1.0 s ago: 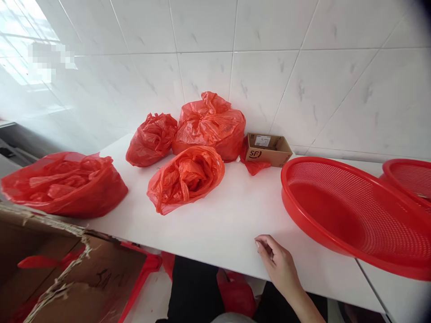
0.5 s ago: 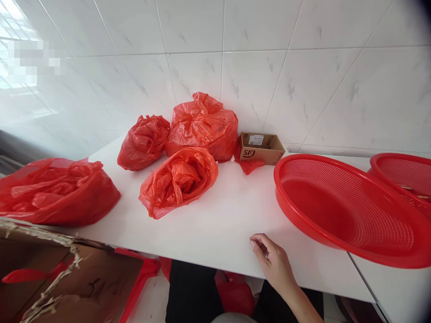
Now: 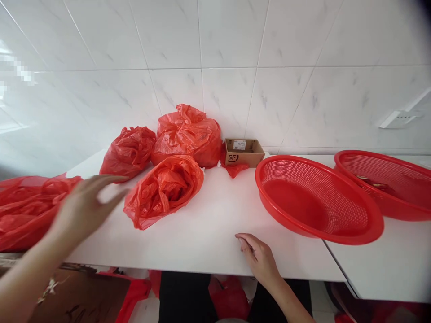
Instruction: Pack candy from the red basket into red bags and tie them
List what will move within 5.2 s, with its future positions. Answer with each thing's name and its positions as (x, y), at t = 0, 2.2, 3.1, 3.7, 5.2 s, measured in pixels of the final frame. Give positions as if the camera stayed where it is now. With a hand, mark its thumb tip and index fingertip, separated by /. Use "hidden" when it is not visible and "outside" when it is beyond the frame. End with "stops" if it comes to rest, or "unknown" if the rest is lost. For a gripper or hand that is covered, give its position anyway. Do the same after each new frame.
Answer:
red plastic bag: hidden (210, 215) (205, 218) (218, 238) (224, 241)
right hand: (242, 241)/(236, 239) (266, 227)/(263, 223) (256, 222)/(255, 212) (255, 238)/(249, 229) (258, 266)/(242, 239)

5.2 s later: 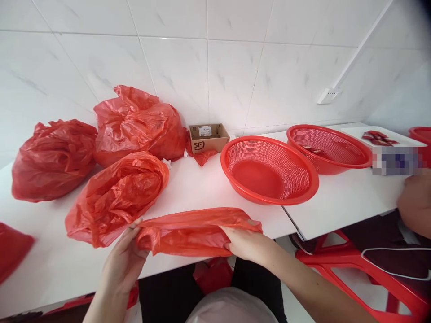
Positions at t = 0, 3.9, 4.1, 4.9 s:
red plastic bag: (195, 232) hidden (185, 247) (202, 239)
bunch of red candy packets: (315, 151) (267, 193) stops
right hand: (229, 245)/(214, 225) (284, 196)/(262, 181) (279, 193)/(271, 185) (273, 186)/(271, 180)

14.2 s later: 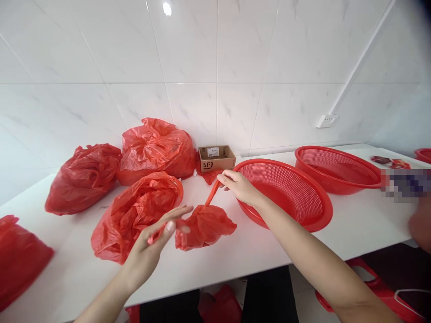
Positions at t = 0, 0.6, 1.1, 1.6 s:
red plastic bag: (204, 226) (220, 238) (203, 237) (206, 255)
left hand: (174, 224)/(187, 230) (206, 212)/(204, 224) (204, 221)/(200, 220) (197, 230)/(198, 228)
right hand: (218, 175)/(223, 184) (200, 199)/(199, 196) (213, 220)/(212, 214) (207, 236)/(203, 225)

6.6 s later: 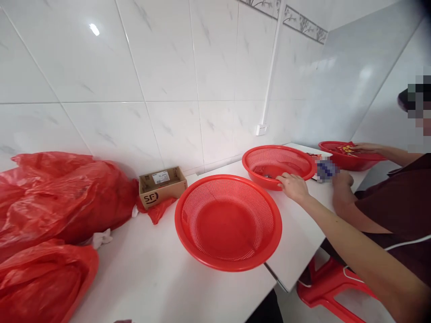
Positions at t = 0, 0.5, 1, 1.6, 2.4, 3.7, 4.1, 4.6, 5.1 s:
red plastic bag: hidden hidden hidden hidden hidden outside (154, 301) outside outside
red plastic basket: (278, 166) (170, 215) outside (194, 246) (198, 246) stops
bunch of assorted candy packets: (268, 176) (167, 231) outside (172, 241) (178, 242) stops
right hand: (280, 182)/(276, 180) (244, 250)/(221, 249) outside (192, 259)/(179, 245) (46, 310)/(44, 300) outside (214, 299)/(205, 284) outside (206, 267)/(199, 249)

